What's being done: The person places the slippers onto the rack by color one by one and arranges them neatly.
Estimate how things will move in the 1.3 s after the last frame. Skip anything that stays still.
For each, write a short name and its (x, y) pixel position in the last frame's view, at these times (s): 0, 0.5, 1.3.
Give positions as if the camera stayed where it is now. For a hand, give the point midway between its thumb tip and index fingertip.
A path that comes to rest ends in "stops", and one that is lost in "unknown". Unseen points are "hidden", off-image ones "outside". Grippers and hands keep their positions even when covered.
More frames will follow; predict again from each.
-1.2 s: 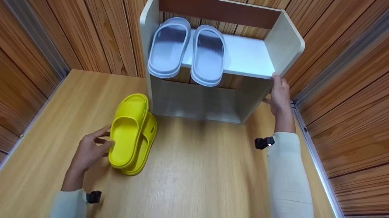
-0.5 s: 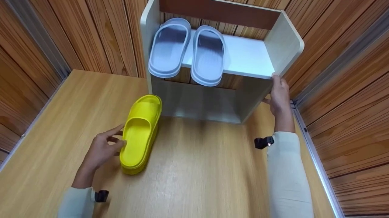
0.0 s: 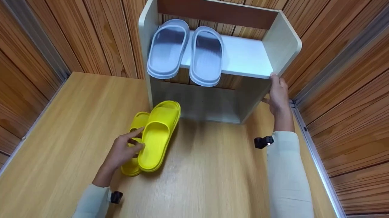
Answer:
yellow slipper: (159, 136) (167, 125) (175, 113)
left hand: (146, 136) (156, 126) (166, 113)

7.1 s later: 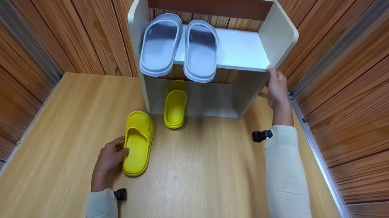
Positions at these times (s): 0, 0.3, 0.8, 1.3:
yellow slipper: hidden (140, 145) (147, 141) (153, 138)

